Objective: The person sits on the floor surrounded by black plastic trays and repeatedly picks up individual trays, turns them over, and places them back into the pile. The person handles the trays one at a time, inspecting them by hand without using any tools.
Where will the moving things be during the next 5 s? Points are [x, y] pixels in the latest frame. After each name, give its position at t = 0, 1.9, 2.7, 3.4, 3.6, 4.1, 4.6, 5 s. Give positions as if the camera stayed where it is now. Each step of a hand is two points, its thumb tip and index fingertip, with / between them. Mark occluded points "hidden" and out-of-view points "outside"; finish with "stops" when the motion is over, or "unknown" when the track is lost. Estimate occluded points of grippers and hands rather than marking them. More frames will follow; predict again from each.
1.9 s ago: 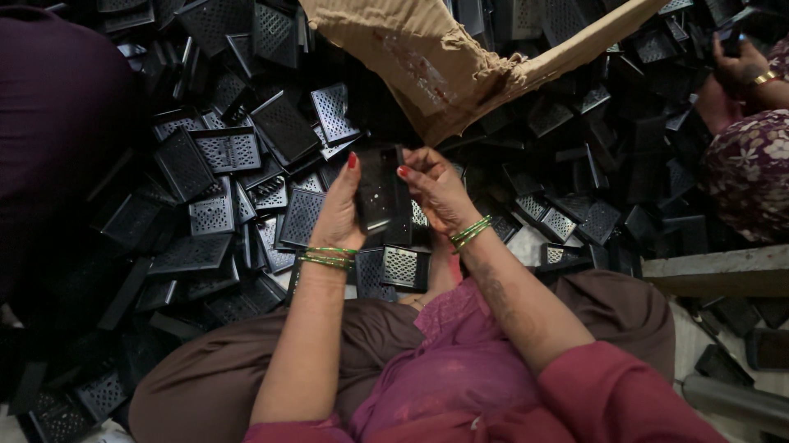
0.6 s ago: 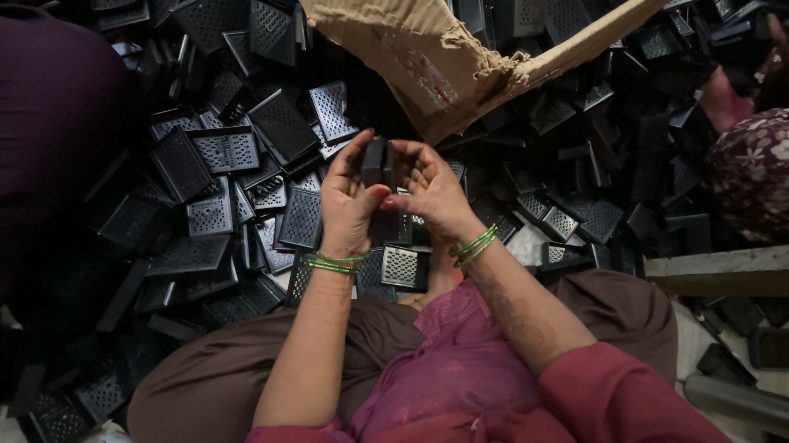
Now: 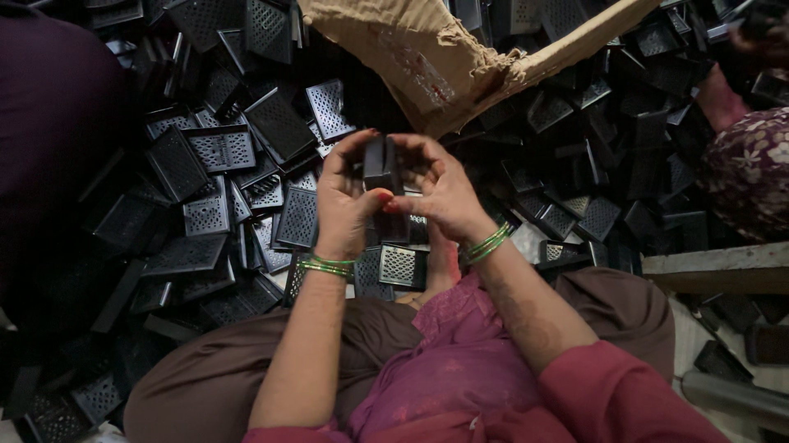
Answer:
torn cardboard box: [459, 53] [459, 53] [459, 53] [459, 53] outside [500, 0] outside outside
black perforated plastic tray: [297, 218] [313, 201] [319, 206] [379, 106] [456, 3] [434, 39] [329, 14] outside
left hand: [388, 194]/[364, 135] [331, 205]/[290, 198] [329, 218]/[299, 202] [402, 141]/[351, 62] [463, 66]/outside [451, 84]/outside [373, 47]/outside [236, 14]/outside
right hand: [391, 207]/[395, 141] [553, 36]/[563, 31] [418, 183]/[429, 176] [495, 150]/[498, 130] [453, 148]/[452, 138] [432, 124]/[421, 125] [404, 79]/[394, 83] [330, 55]/[329, 68]

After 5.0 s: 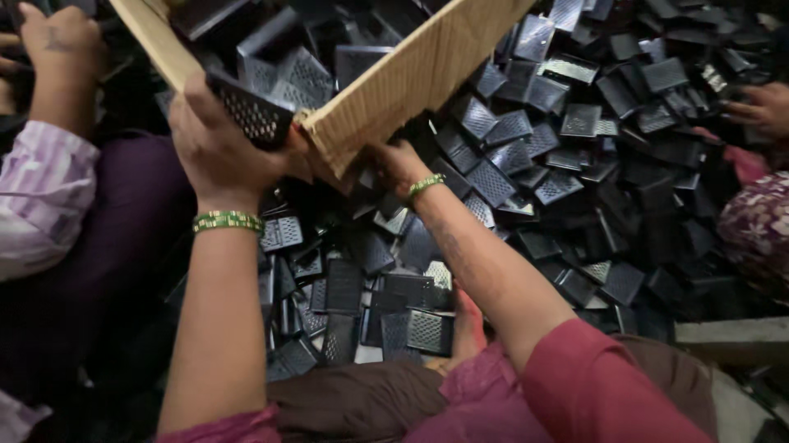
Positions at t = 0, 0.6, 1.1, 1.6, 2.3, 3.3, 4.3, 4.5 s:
torn cardboard box: [333, 68] [326, 79] [319, 134] stops
black perforated plastic tray: [253, 113] [221, 78] [320, 237] [397, 273] [399, 278] [389, 279] [432, 292] [434, 310]
black perforated plastic tray: hidden hidden [399, 269] [417, 256] [410, 276] [393, 281] [439, 290] [443, 310]
left hand: [291, 120]/[208, 79] [246, 112]/[184, 45] [351, 241]/[319, 230] [393, 266]/[393, 258] [406, 284]/[393, 252] [371, 261]/[371, 269] [439, 309]/[428, 265] [446, 329]/[435, 273]
right hand: [363, 139]/[362, 149] [431, 251]/[426, 240] [395, 291]/[407, 249] [409, 258]/[421, 235] [407, 275]/[400, 238] [399, 299]/[396, 286] [451, 290]/[446, 271] [451, 308]/[443, 277]

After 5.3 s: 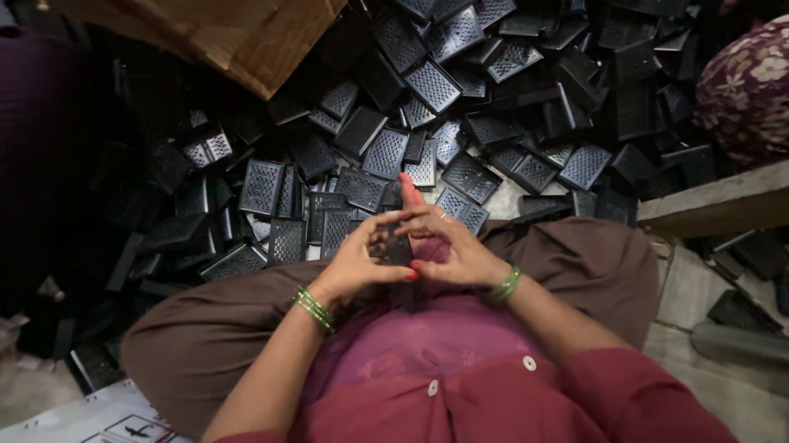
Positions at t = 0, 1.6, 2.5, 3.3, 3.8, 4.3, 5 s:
black perforated plastic tray: [464, 210] [424, 243] [433, 259] [429, 225] [420, 227] [426, 227] [420, 232]
black perforated plastic tray: hidden hidden [179, 206] [399, 218] [392, 218] [400, 226] [410, 233]
left hand: [408, 278]/[402, 221] [154, 370]/[60, 340] [192, 216]/[153, 219] [361, 214]/[358, 198] [382, 228]/[385, 197] [410, 259]/[396, 202] [404, 240]/[397, 205]
right hand: [417, 268]/[404, 235] [428, 245]/[416, 213] [444, 281]/[432, 238] [419, 251]/[429, 192] [407, 261]/[419, 202] [424, 262]/[419, 203] [418, 232]/[417, 203]

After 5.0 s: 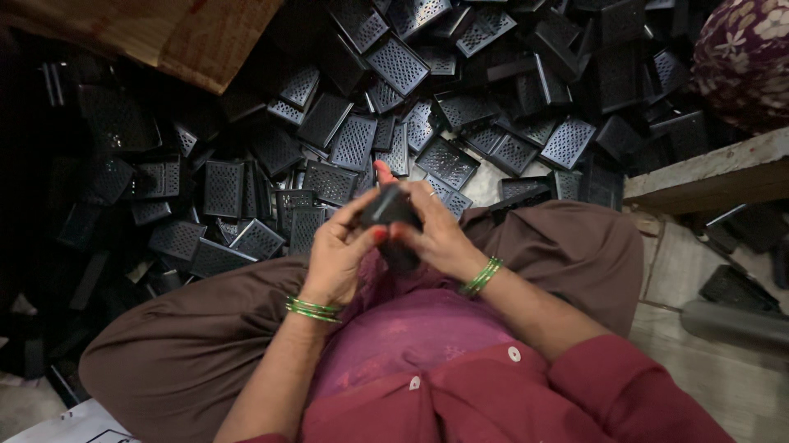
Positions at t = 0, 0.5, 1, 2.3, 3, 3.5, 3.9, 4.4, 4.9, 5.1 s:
black perforated plastic tray: [396, 225] [392, 215] [372, 249] [354, 228] [375, 247] [414, 167] [374, 253] [384, 289] stops
black perforated plastic tray: [387, 225] [386, 215] [367, 247] [346, 227] [368, 243] [404, 161] [361, 244] hidden hidden hidden
black perforated plastic tray: hidden hidden hidden hidden hidden hidden hidden [436, 110] [423, 114] [408, 183]
left hand: [382, 233]/[374, 196] [375, 224]/[367, 207] [367, 252]/[366, 238] [333, 216]/[328, 212] [359, 294]/[356, 262] [370, 282]/[361, 273] [295, 234]/[280, 234] [246, 163]/[221, 157] [280, 159]/[235, 153] [287, 168]/[234, 154]
right hand: [393, 225]/[394, 193] [406, 187]/[409, 190] [378, 224]/[375, 203] [370, 233]/[379, 225] [386, 228]/[392, 226] [431, 161]/[411, 168] [385, 239]/[391, 232] [425, 137]/[445, 99] [447, 107]/[445, 119] [412, 139]/[410, 147]

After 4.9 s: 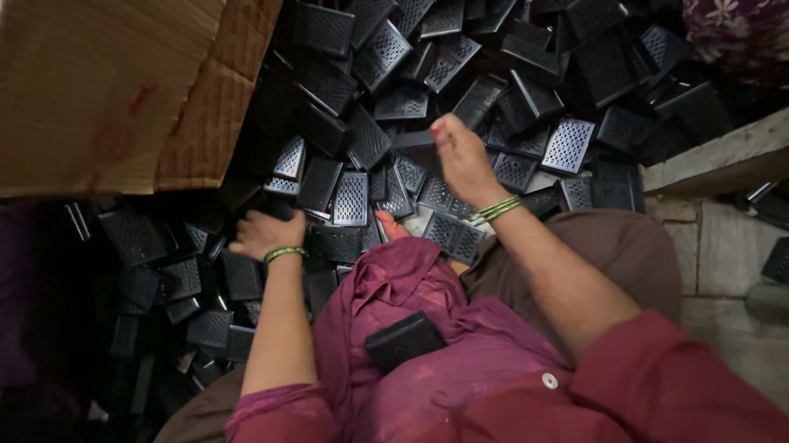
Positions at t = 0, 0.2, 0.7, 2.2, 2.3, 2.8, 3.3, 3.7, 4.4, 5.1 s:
black perforated plastic tray: [417, 145] [418, 213] [429, 187] [392, 227] [390, 232] [389, 243] [384, 247] [351, 266] [394, 320] [400, 294]
black perforated plastic tray: hidden hidden hidden hidden hidden hidden hidden hidden [445, 180] [418, 196]
left hand: [297, 216]/[256, 221] [305, 222]/[255, 222] [319, 186]/[285, 174] [422, 248]/[372, 207] [423, 251]/[372, 210] [431, 264]/[368, 220] [428, 265]/[367, 221] [333, 222]/[323, 232] [400, 288]/[376, 290] [270, 272]/[230, 267]
right hand: [438, 134]/[440, 144] [413, 170]/[413, 177] [416, 194]/[439, 157] [404, 219]/[384, 176] [403, 226]/[381, 181] [402, 242]/[385, 185] [402, 244]/[378, 191] [371, 256]/[364, 221] [452, 181]/[454, 157] [429, 184]/[433, 158]

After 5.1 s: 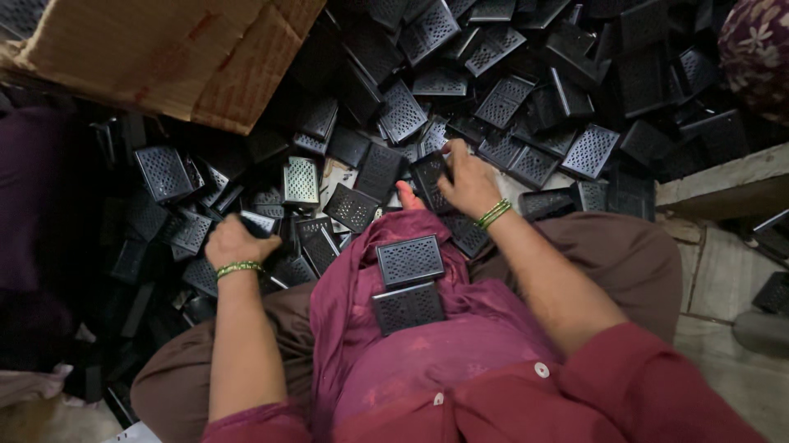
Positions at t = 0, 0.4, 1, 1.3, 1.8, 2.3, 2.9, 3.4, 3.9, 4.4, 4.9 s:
black perforated plastic tray: [433, 182] [415, 193] [409, 201] [410, 208] [416, 218] [420, 215] [359, 263] [357, 334] stops
black perforated plastic tray: [466, 233] [466, 233] [466, 233] [466, 233] [466, 233] [466, 233] [466, 233] [454, 219] [452, 175] [458, 153] [386, 322]
left hand: [272, 235]/[232, 223] [402, 218]/[383, 191] [408, 234]/[378, 194] [410, 240]/[378, 195] [412, 256]/[377, 201] [413, 253]/[378, 200] [334, 236]/[319, 242] [363, 266]/[335, 255] [264, 245]/[227, 239] [260, 244]/[222, 237] [254, 235]/[250, 204]
right hand: [444, 173]/[453, 148] [415, 182]/[408, 166] [417, 201]/[399, 168] [415, 210]/[394, 179] [419, 234]/[387, 180] [429, 225]/[387, 180] [363, 283]/[374, 254] [453, 228]/[455, 194] [447, 203]/[460, 154] [474, 140]/[435, 127] [389, 346]/[352, 296]

